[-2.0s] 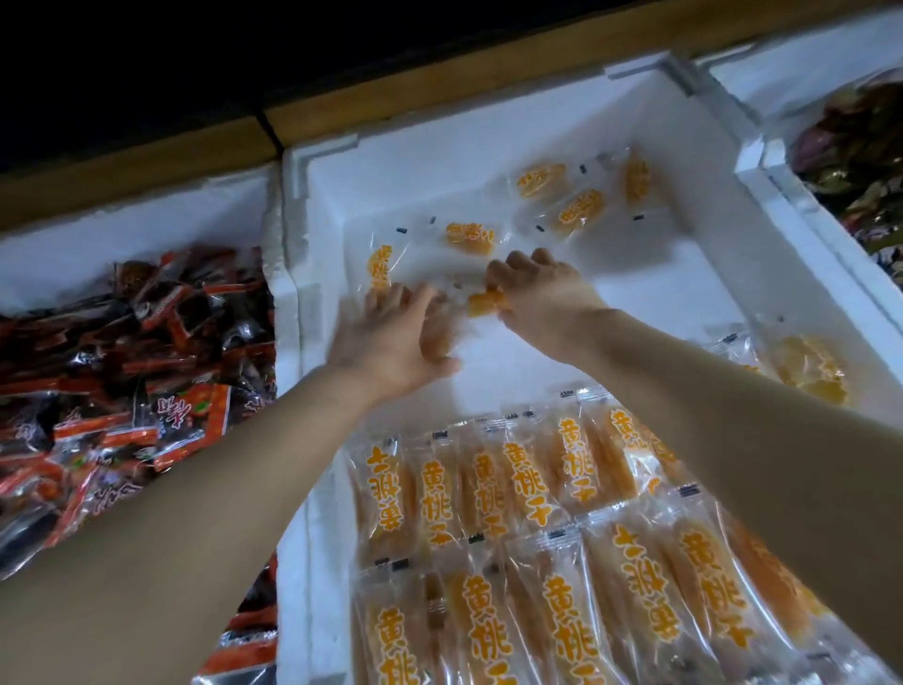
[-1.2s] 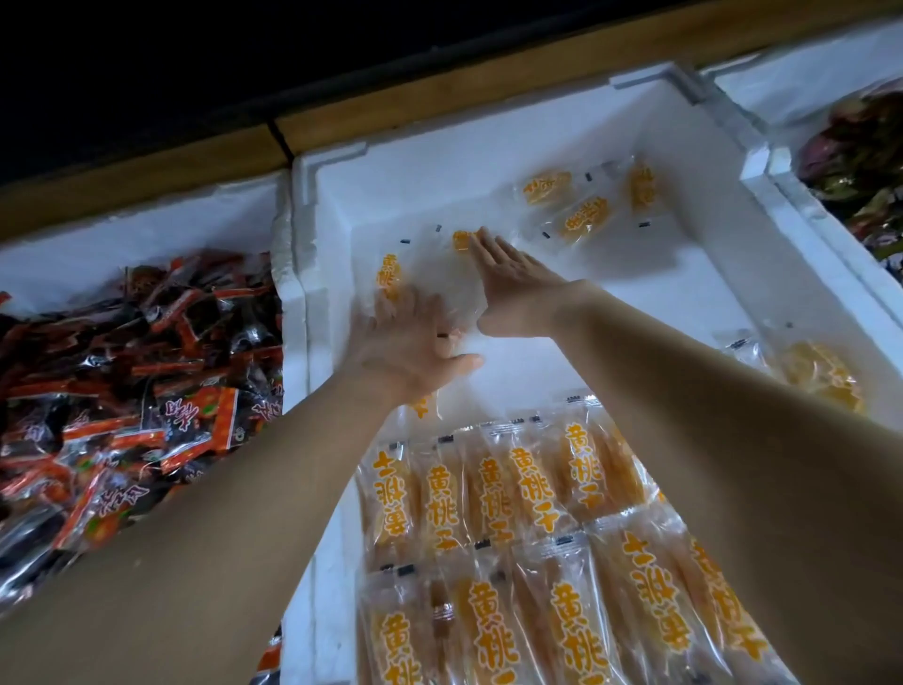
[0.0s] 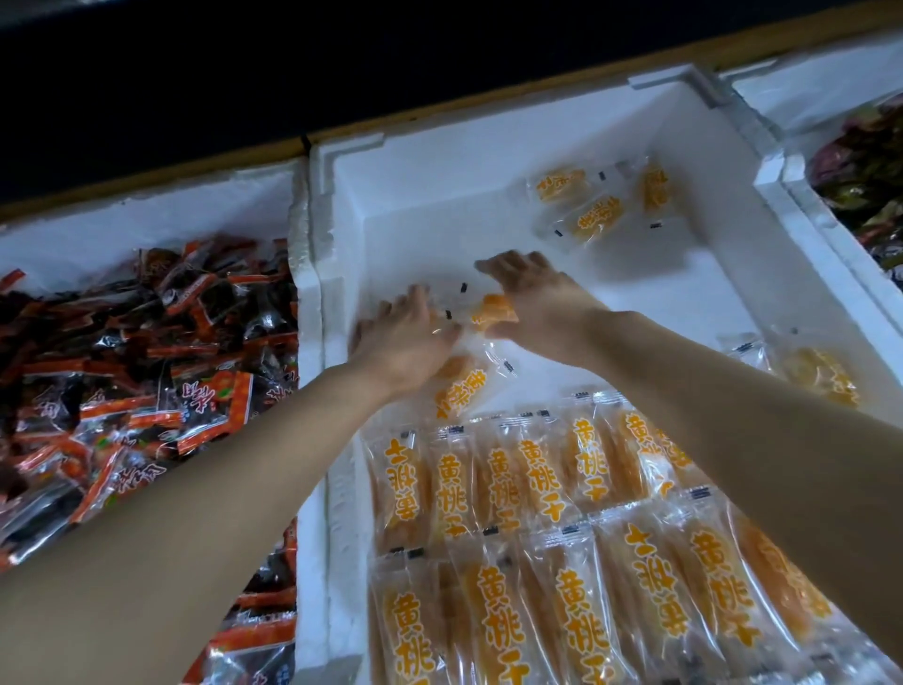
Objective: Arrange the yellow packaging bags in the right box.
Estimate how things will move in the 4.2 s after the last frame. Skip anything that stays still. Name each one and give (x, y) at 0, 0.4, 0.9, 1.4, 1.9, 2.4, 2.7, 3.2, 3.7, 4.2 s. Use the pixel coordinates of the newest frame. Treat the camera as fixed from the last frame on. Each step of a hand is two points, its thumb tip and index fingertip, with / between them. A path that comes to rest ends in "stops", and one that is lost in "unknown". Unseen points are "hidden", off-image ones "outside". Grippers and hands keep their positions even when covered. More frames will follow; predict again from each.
yellow dried peach packet: (494, 311) (531, 300) (777, 367) outside outside outside hidden hidden hidden outside
yellow dried peach packet: (434, 316) (462, 364) (605, 306) outside outside outside outside (875, 596) (793, 553) (834, 578)
yellow dried peach packet: (460, 390) (458, 378) (754, 325) hidden hidden hidden outside outside outside outside
left hand: (470, 338)/(434, 284) (480, 383)/(449, 323) (617, 342)/(605, 273) outside outside outside/(879, 547) outside outside/(902, 556) (897, 506)/(772, 536) (858, 504)/(827, 588)
right hand: (492, 323)/(478, 267) (523, 311)/(536, 274) (738, 389)/(775, 360) outside outside outside outside outside outside outside

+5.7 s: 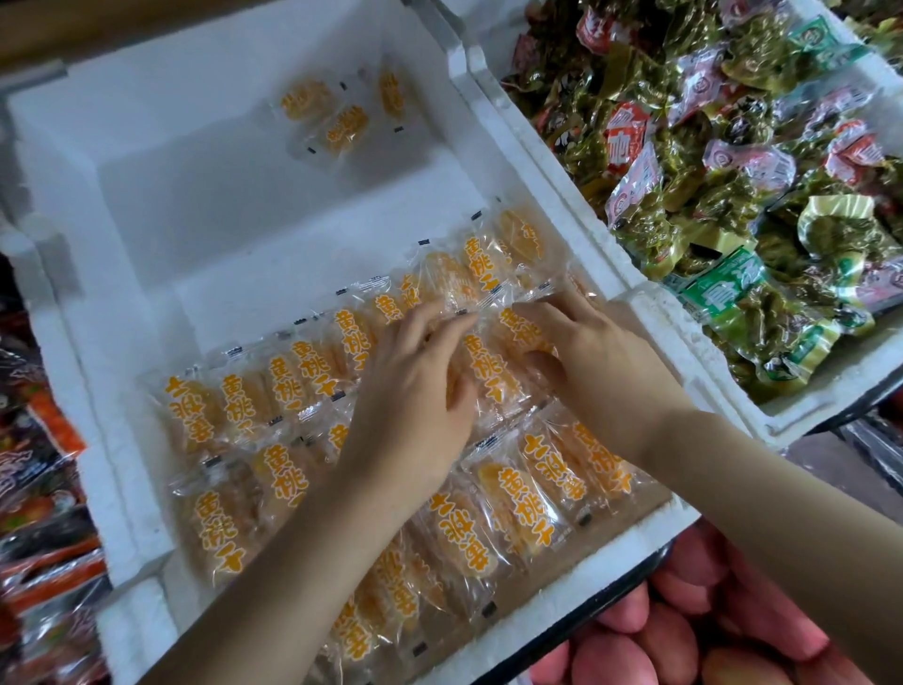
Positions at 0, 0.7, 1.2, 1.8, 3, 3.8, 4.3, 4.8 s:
yellow dried peach packet: (306, 99) (306, 99) (335, 128) (364, 157) (311, 184) (151, 381) outside (177, 426)
yellow dried peach packet: (344, 127) (344, 127) (349, 126) (372, 161) (335, 179) (181, 353) (39, 436) (200, 408)
yellow dried peach packet: (391, 93) (391, 93) (391, 93) (407, 90) (387, 138) (327, 338) (277, 369) hidden
left hand: (471, 368)/(475, 298) (355, 210)/(348, 171) (373, 159)/(332, 77) (387, 174)/(370, 143) (352, 187)/(310, 183) (211, 358)/(192, 359) (64, 441)/(40, 420) (248, 417)/(215, 398)
right hand: (520, 347)/(509, 300) (424, 177)/(409, 118) (372, 147)/(371, 97) (405, 123)/(400, 79) (392, 153)/(404, 109) (304, 340)/(320, 305) (257, 352)/(241, 310) (189, 435)/(237, 429)

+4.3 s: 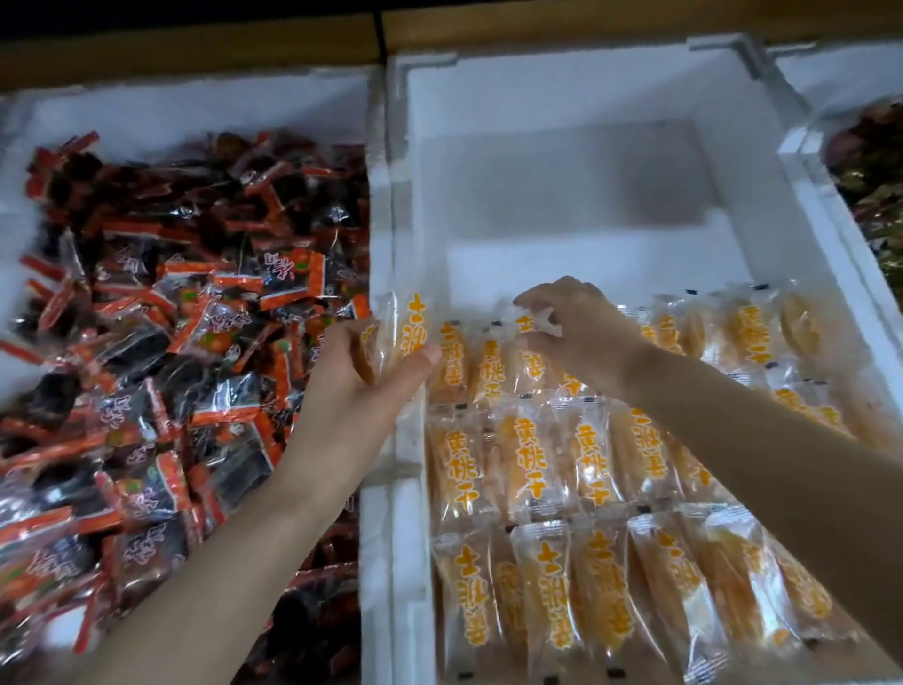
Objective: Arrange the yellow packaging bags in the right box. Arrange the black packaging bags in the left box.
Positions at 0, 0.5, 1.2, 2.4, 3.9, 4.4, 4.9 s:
yellow dried peach packet: (372, 343) (515, 366) (526, 354) (537, 359) hidden hidden hidden
yellow dried peach packet: (411, 329) (552, 361) (595, 336) (617, 347) hidden hidden hidden
pile of black packets with red edges: (190, 353) (190, 353) (190, 353) (190, 353) (195, 386) (207, 364) (213, 378)
left hand: (436, 341)/(399, 317) (589, 385)/(552, 357) (566, 366)/(520, 370) (633, 506)/(598, 430) (177, 565)/(203, 453) (197, 395)/(196, 314) (183, 373)/(194, 301)
right hand: (522, 330)/(516, 289) (541, 379)/(547, 390) (588, 330)/(590, 291) (642, 389)/(648, 379) (228, 575)/(200, 433) (214, 412)/(194, 293) (214, 383)/(218, 275)

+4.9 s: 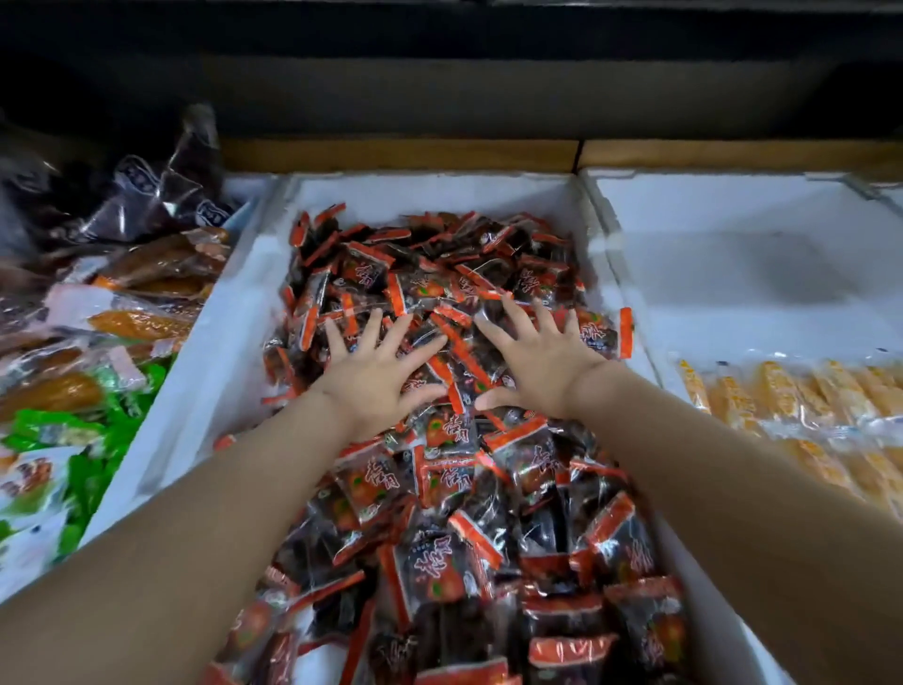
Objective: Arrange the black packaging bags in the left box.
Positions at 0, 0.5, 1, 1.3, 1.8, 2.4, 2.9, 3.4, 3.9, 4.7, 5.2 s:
pile of black packets with red edges: (451, 403) (415, 461) (424, 449) (440, 406) (438, 401) (442, 324) (449, 312) (428, 372) (422, 344) (436, 261) (436, 284)
left hand: (445, 389)/(443, 331) (414, 634)/(433, 503) (481, 612)/(499, 474) (469, 530)/(478, 400) (469, 482)/(482, 388) (456, 372)/(469, 294) (449, 352)/(462, 275) (439, 663)/(489, 520) (442, 520)/(468, 416) (451, 351)/(467, 279) (432, 376)/(460, 318)
right hand: (471, 402)/(476, 307) (552, 645)/(556, 464) (554, 607)/(526, 441) (540, 521)/(507, 381) (543, 486)/(514, 373) (509, 347)/(496, 274) (509, 320)/(500, 249) outside/(492, 539) (507, 514)/(485, 385) (494, 357)/(483, 272) (513, 375)/(517, 301)

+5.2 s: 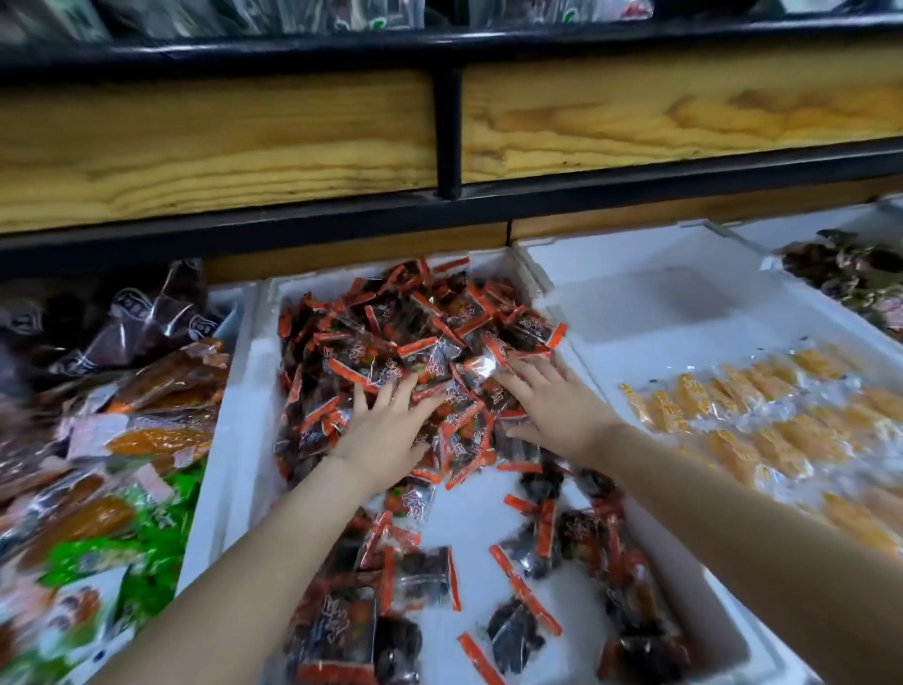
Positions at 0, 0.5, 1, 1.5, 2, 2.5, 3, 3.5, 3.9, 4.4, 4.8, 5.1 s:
bunch of black packets with red edges: hidden (436, 590) (412, 552) (316, 515) (315, 517) (322, 517) (324, 516) (299, 503) (290, 498) (270, 494) (280, 496) (283, 500)
black packet with red edges: (511, 636) (508, 641) (430, 556) (325, 528) (323, 535) (330, 534) (332, 533) (308, 519) (299, 513) (278, 506) (290, 511) (293, 513)
black packet with red edges: hidden hidden hidden hidden (400, 670) outside (461, 682) outside outside stops
pile of black packets with red edges: (423, 360) (421, 396) stops
left hand: (432, 437)/(446, 383) (446, 616)/(446, 533) (392, 532)/(410, 541) (349, 508)/(341, 487) (344, 513)/(336, 494) (345, 505)/(339, 486) (347, 510)/(340, 488) (320, 495)/(315, 470) (309, 488)/(306, 474) (291, 483)/(293, 478) (301, 486)/(300, 478) (307, 488)/(304, 469)
right hand: (499, 423)/(490, 362) (514, 639)/(499, 575) (420, 554)/(458, 581) outside/(365, 574) (431, 556)/(441, 549) outside/(332, 646) (403, 643)/(438, 613) outside/(340, 654) (311, 655)/(305, 647) (292, 677)/(306, 598) (358, 617)/(370, 538) (368, 672)/(349, 609)

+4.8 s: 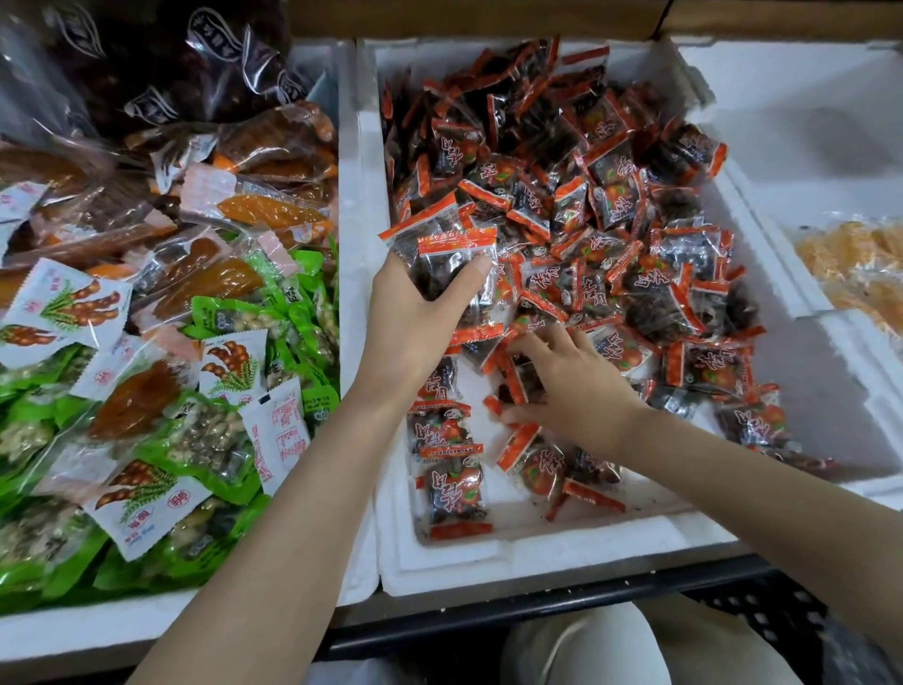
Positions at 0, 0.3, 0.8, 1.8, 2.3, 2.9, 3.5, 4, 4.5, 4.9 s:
bunch of black packets with red edges: (449, 268) (453, 272) (461, 276) (464, 275) (456, 271) (437, 266) (442, 280) (403, 306) (368, 352) (376, 353)
black packet with red edges: (463, 284) (467, 286) (475, 290) (478, 290) (468, 287) (450, 280) (455, 295) (419, 322) (388, 368) (394, 369)
black packet with red edges: (540, 468) (540, 468) (513, 485) stops
black packet with red edges: hidden hidden hidden hidden hidden hidden (531, 367) (527, 338) (509, 389) (496, 399)
left hand: (481, 258)/(466, 255) (490, 259)/(471, 246) (495, 263)/(480, 254) (497, 261)/(470, 254) (485, 259)/(467, 240) (469, 253)/(452, 236) (473, 268)/(461, 249) (438, 293)/(434, 290) (406, 338)/(404, 352) (412, 343)/(401, 359)
right hand: (496, 402)/(503, 338) (518, 442)/(490, 393) (493, 479)/(492, 443) (442, 417)/(457, 397) (446, 379)/(461, 379) (440, 344)/(458, 293) (536, 385)/(509, 319) (516, 346)/(513, 315) (500, 378)/(511, 373) (547, 418)/(523, 357)

